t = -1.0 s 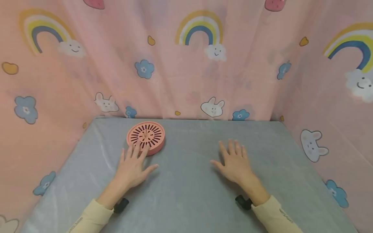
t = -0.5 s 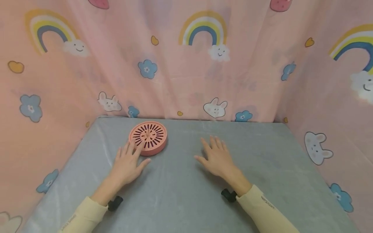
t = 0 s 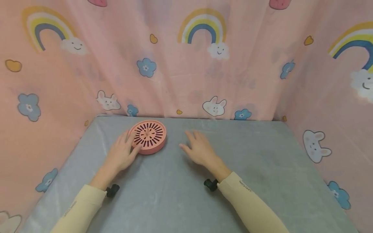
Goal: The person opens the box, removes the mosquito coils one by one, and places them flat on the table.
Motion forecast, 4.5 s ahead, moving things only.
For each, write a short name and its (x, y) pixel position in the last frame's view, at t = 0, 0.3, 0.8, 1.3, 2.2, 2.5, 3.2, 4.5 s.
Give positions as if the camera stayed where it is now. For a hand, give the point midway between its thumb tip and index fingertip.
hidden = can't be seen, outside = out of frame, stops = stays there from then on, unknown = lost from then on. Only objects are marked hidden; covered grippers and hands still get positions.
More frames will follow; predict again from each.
round pink box base: (149, 141) (149, 141) (148, 141) (148, 141) (160, 140) (170, 139) (187, 140) (197, 141)
pink slotted lid: (148, 134) (148, 134) (148, 135) (147, 135) (159, 133) (169, 132) (187, 133) (197, 136)
left hand: (144, 137) (141, 134) (142, 130) (144, 131) (155, 129) (164, 129) (182, 129) (192, 132)
right hand: (189, 137) (182, 133) (168, 131) (165, 132) (178, 131) (188, 131) (205, 132) (213, 129)

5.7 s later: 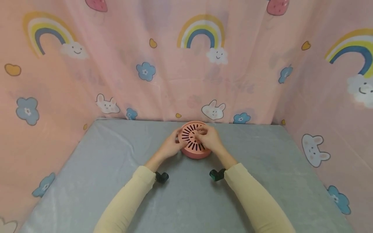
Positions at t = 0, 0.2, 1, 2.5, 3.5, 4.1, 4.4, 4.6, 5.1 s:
pink slotted lid: (197, 137) (197, 136) (215, 140) (225, 137) stops

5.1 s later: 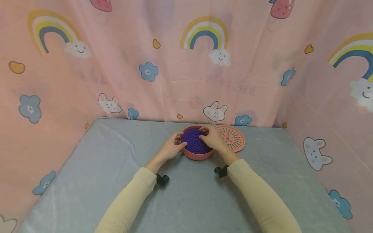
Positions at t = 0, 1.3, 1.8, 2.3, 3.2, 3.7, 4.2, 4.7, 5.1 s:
purple mosquito coil: (196, 140) (209, 137) (229, 139) (248, 140) (261, 148) stops
right hand: (205, 133) (223, 130) (243, 132) (262, 135) (275, 144) (278, 147) (266, 141) (246, 135) (232, 133)

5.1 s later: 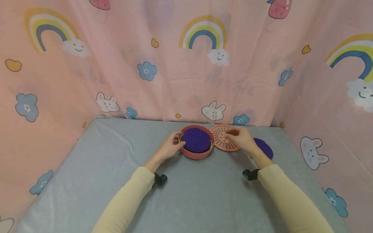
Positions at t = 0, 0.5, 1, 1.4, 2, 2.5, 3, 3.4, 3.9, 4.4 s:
purple mosquito coil: (196, 140) (196, 140) (196, 140) (195, 140) (193, 140) (194, 141) (195, 140) (198, 139) (207, 139) (219, 144)
right hand: (230, 133) (215, 130) (204, 130) (200, 130) (201, 132) (201, 133) (205, 133) (208, 132) (219, 131) (231, 136)

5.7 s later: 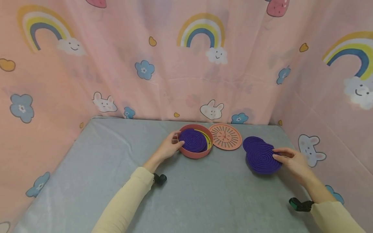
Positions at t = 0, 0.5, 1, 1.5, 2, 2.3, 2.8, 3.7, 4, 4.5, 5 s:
purple mosquito coil: (264, 158) (283, 165) (287, 170) stops
right hand: (275, 153) (295, 161) (297, 166) (296, 161) (267, 149) (248, 142) (224, 134) (201, 132) (199, 133) (199, 133) (202, 131)

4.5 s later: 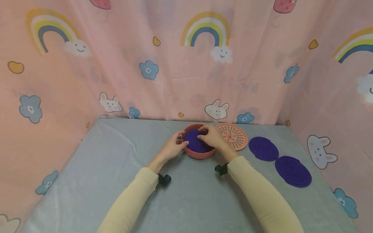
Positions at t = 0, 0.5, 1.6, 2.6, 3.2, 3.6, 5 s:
purple mosquito coil: (197, 140) (198, 139) (205, 136) (228, 151) (244, 161) (249, 166) (252, 168)
right hand: (203, 133) (207, 131) (217, 128) (239, 142) (254, 151) (259, 156) (262, 152)

